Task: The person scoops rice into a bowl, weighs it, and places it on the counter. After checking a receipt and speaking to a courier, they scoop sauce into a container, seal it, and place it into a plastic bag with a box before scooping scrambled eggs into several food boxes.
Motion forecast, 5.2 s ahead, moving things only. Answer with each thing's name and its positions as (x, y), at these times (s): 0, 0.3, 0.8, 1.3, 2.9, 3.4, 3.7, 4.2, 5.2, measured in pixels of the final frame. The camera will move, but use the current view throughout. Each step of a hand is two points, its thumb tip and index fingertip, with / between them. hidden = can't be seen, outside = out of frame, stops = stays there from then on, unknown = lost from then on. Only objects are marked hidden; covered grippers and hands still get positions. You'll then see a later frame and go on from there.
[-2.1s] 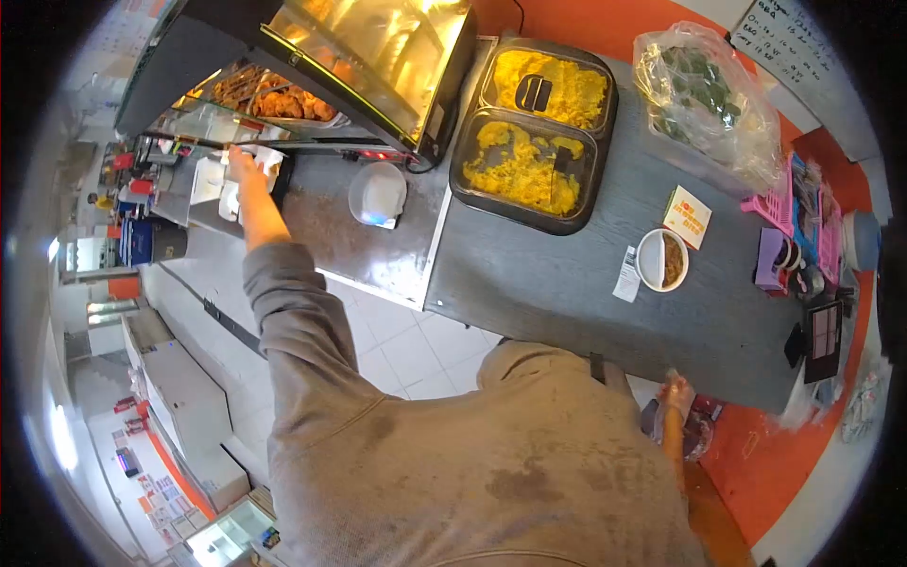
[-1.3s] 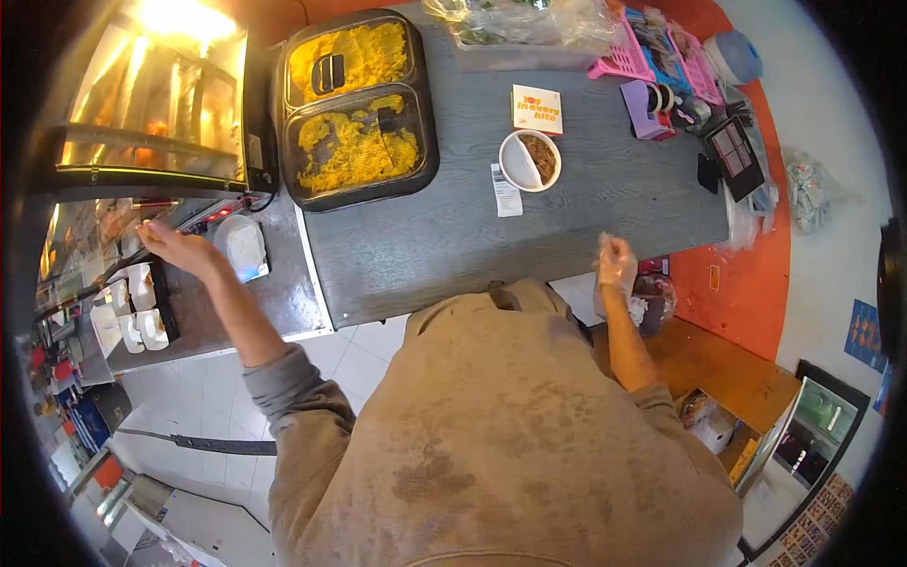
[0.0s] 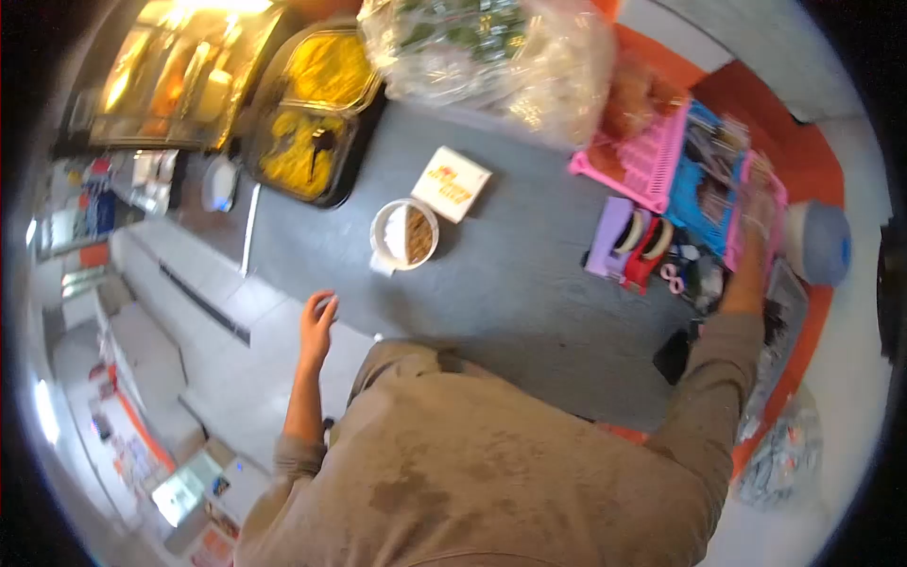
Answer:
small sauce packet: hidden hidden (602, 224) (381, 286) (394, 234) (394, 234) (394, 234) (394, 234) hidden
clear round plastic lid: hidden hidden hidden hidden (205, 188) (211, 188) (241, 222) (349, 285) (388, 235)
left hand: (335, 302)/(332, 295) (339, 304)/(340, 297) (360, 314)/(369, 296) (339, 277)/(366, 284) (211, 185)/(196, 181) (228, 185)/(226, 190) (250, 216)/(245, 211) (369, 273)/(362, 261) (364, 251)/(372, 240)
right hand: (748, 188)/(752, 182) (747, 206)/(751, 204) (603, 229)/(607, 221) (361, 310)/(355, 296) (217, 293)/(218, 276) (574, 405)/(575, 395) (761, 418)/(757, 420) (787, 402)/(786, 402) (376, 251)/(368, 212)

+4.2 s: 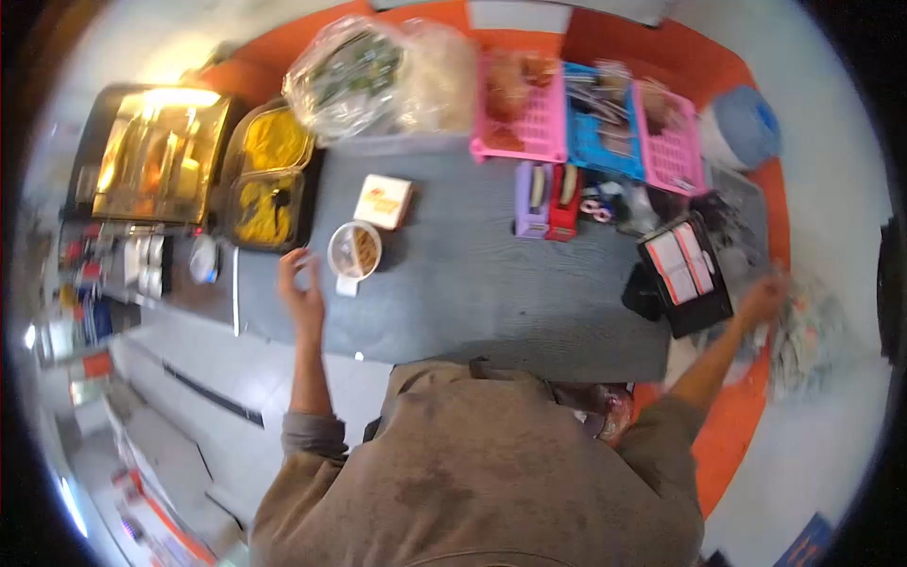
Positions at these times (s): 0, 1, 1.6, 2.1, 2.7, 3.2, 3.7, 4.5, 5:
white divided food bowl: (354, 251) (354, 251) (350, 251) (372, 294) (374, 293) (366, 301) (367, 299) stops
clear round plastic lid: (302, 272) (344, 253) (346, 251) (367, 293) (373, 292) (365, 300) (366, 299) stops
left hand: (315, 259)/(308, 251) (328, 277)/(334, 268) (336, 260)/(345, 257) (373, 301)/(355, 263) (398, 297)/(385, 273) (384, 319)/(334, 288) (374, 321)/(339, 288) (386, 318)/(365, 282) (375, 238)/(353, 215)
right hand: (772, 273)/(774, 276) (334, 268)/(320, 236) (326, 258)/(321, 234) (388, 272)/(393, 270) (573, 230)/(583, 225) (568, 245)/(570, 234) (554, 238)/(555, 245) (425, 291)/(421, 285) (579, 216)/(584, 217)

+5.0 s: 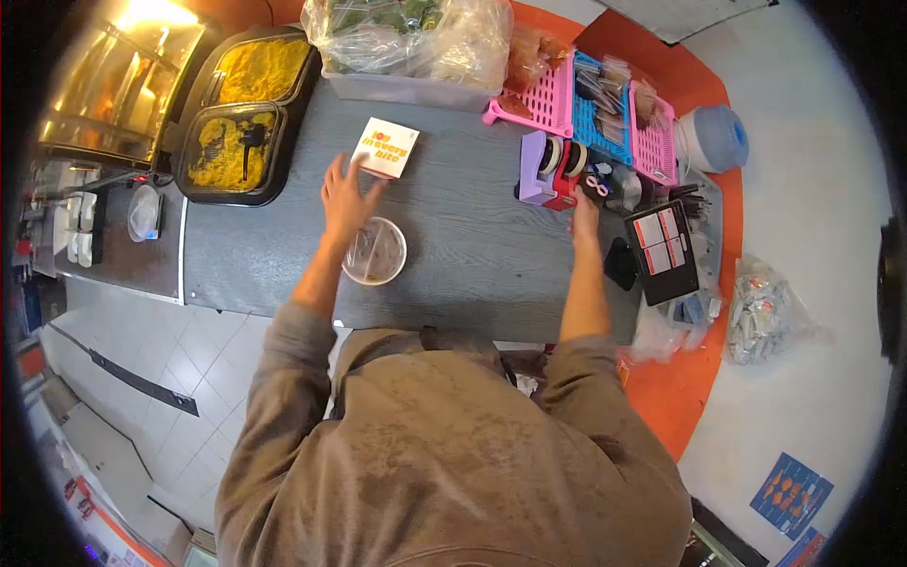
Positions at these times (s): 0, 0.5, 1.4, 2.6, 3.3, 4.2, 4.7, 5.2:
white divided food bowl: (373, 251) (373, 251) (373, 251) (377, 264) (378, 265) (377, 283) stops
small white box with orange lettering: (385, 149) (414, 155) (483, 231) (479, 247) stops
clear round plastic lid: (373, 251) (373, 251) (373, 251) (377, 263) (377, 264) (377, 282) stops
left hand: (386, 184)/(362, 156) (416, 155)/(382, 139) (465, 214)/(489, 226) (382, 303)/(374, 230) (380, 307)/(380, 247) (390, 310)/(336, 270) (386, 314)/(346, 271) (385, 313)/(345, 269)
right hand: (585, 188)/(586, 190) (568, 217)/(566, 215) (508, 243)/(517, 245) (392, 236)/(401, 231) (408, 232)/(416, 234) (567, 220)/(570, 221) (399, 261)/(409, 253) (408, 257)/(414, 230)

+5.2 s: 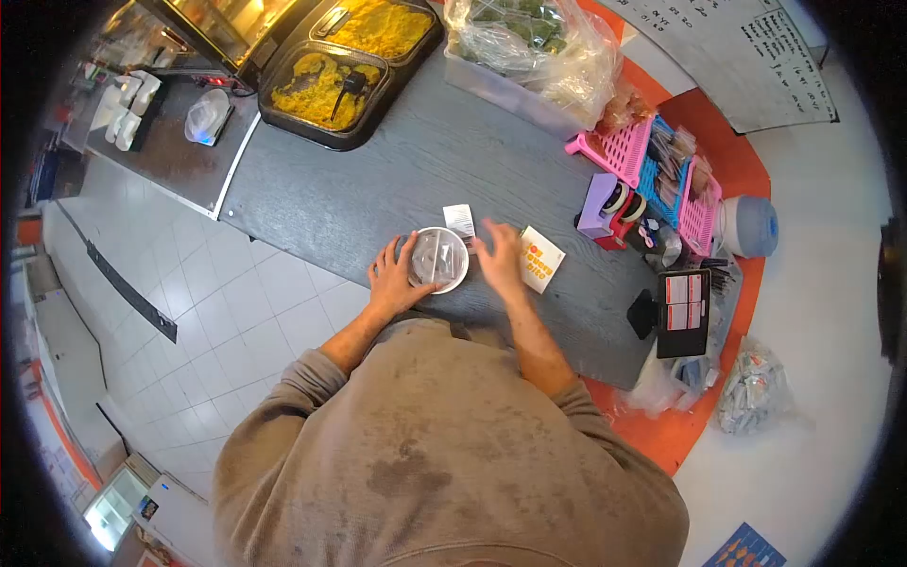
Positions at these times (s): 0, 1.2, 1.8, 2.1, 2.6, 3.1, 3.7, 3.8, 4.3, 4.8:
paper receipt: (459, 220) (404, 245) (537, 248) (534, 250) (531, 249) (530, 249) (530, 253) (530, 254) (530, 251) (519, 262)
blue pen: hidden hidden (633, 265) (591, 281) (547, 280) (547, 285) (554, 286) (554, 289) (548, 277) (579, 291)
left hand: (437, 289)/(413, 235) (401, 254)/(399, 243) (537, 273)/(540, 250) (532, 268)/(535, 246) (533, 277)/(533, 250) (532, 280)/(534, 251) (533, 282)/(532, 253) (533, 281)/(533, 252) (530, 282)/(532, 252) (517, 276)/(522, 259)
right hand: (474, 245)/(486, 223) (605, 234)/(617, 225) (642, 257)/(643, 265) (599, 280)/(602, 288) (552, 262)/(540, 269) (551, 268)/(544, 273) (559, 269)/(549, 276) (560, 269)/(550, 277) (553, 264)/(546, 269) (589, 288)/(589, 279)

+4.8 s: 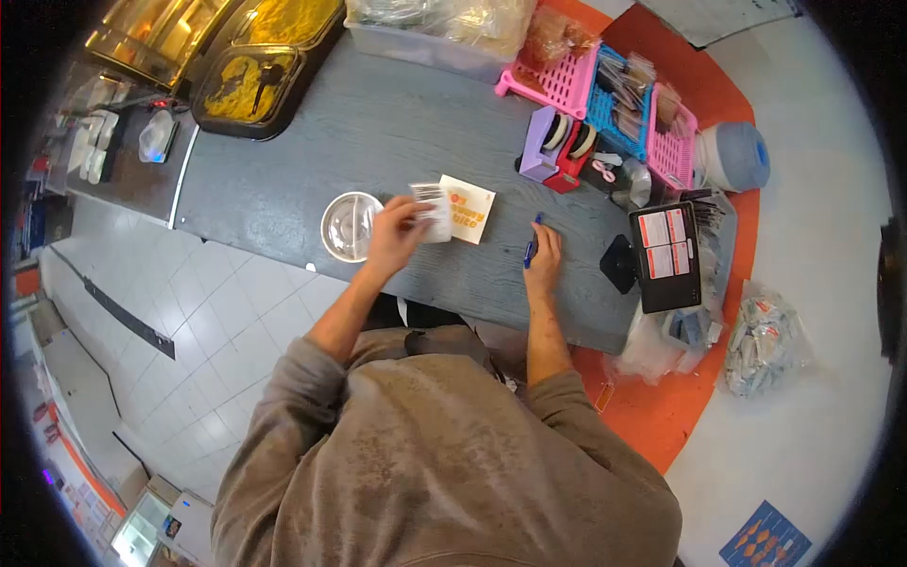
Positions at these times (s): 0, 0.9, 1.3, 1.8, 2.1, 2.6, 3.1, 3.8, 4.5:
white divided food bowl: (351, 227) (351, 227) (351, 227) (365, 234) (401, 200) (458, 151) stops
small white box with orange lettering: (465, 210) (463, 210) (460, 210) (371, 213) (379, 215) (462, 139) stops
paper receipt: (432, 211) (456, 215) (455, 217) (357, 216) (369, 210) (458, 139) stops
blue pen: (533, 242) (545, 227) stops
clear plastic bag: hidden hidden hidden hidden hidden (667, 361) (664, 367) (682, 390) (525, 315)
left hand: (430, 227)/(432, 206) (449, 223)/(457, 202) (449, 223)/(457, 202) (350, 226)/(348, 182) (367, 232)/(369, 210) (457, 150)/(420, 110) (611, 267)/(620, 237) (676, 319)/(664, 323) (513, 272)/(503, 271)
right hand: (537, 235)/(536, 225) (516, 184)/(513, 181) (460, 183)/(471, 166) (386, 202)/(397, 194) (392, 201)/(411, 190) (651, 359)/(654, 357) (678, 378)/(679, 378) (730, 404)/(719, 400) (574, 302)/(582, 282)

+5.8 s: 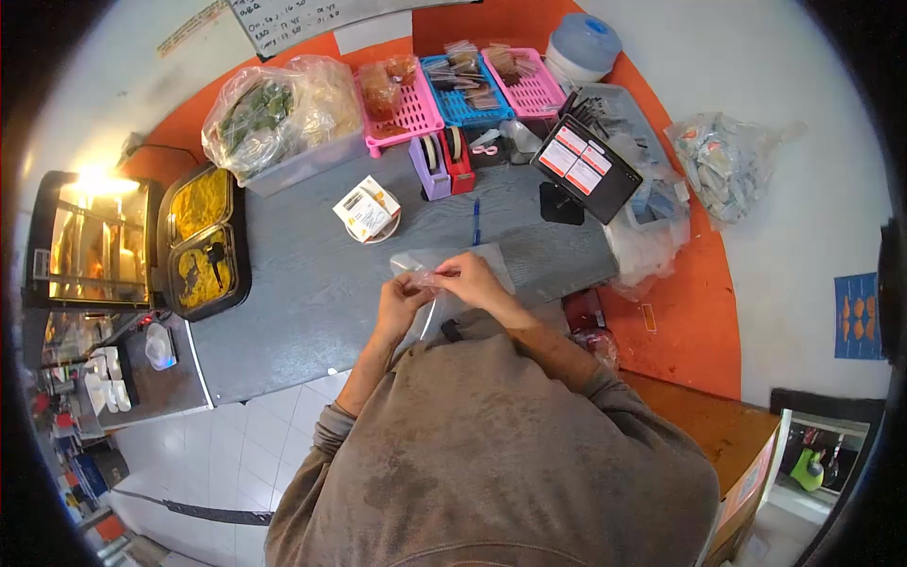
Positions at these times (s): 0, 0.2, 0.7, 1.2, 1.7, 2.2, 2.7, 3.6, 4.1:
white divided food bowl: (374, 217) (374, 217) (374, 217) (374, 217) (374, 217) (374, 217) (374, 217) (373, 220) (310, 258)
small white box with orange lettering: (367, 208) (367, 208) (367, 208) (367, 208) (367, 208) (367, 208) (367, 208) (367, 209) (309, 263)
paper receipt: (363, 211) (363, 211) (363, 211) (363, 211) (363, 211) (363, 211) (363, 211) (364, 211) (306, 268)
clear round plastic lid: (374, 217) (374, 217) (374, 217) (374, 217) (374, 217) (374, 217) (374, 217) (373, 220) (308, 256)
clear plastic bag: (446, 281) (429, 276) (421, 254) (467, 187) (420, 322) (312, 332) (278, 295) (267, 288) (267, 288)
left hand: (435, 290)/(432, 279) (430, 280)/(425, 269) (362, 258)/(348, 284) (364, 271)/(364, 264) (321, 383)/(335, 374) (269, 357)/(272, 359) (267, 329)/(278, 321) (359, 246)/(373, 254) (292, 275)/(298, 276)
right hand: (430, 279)/(437, 275) (421, 278)/(424, 271) (486, 232)/(492, 196) (554, 231)/(545, 220) (495, 331)/(490, 335) (395, 262)/(388, 261) (321, 323)/(305, 312) (358, 189)/(375, 181) (299, 252)/(312, 236)

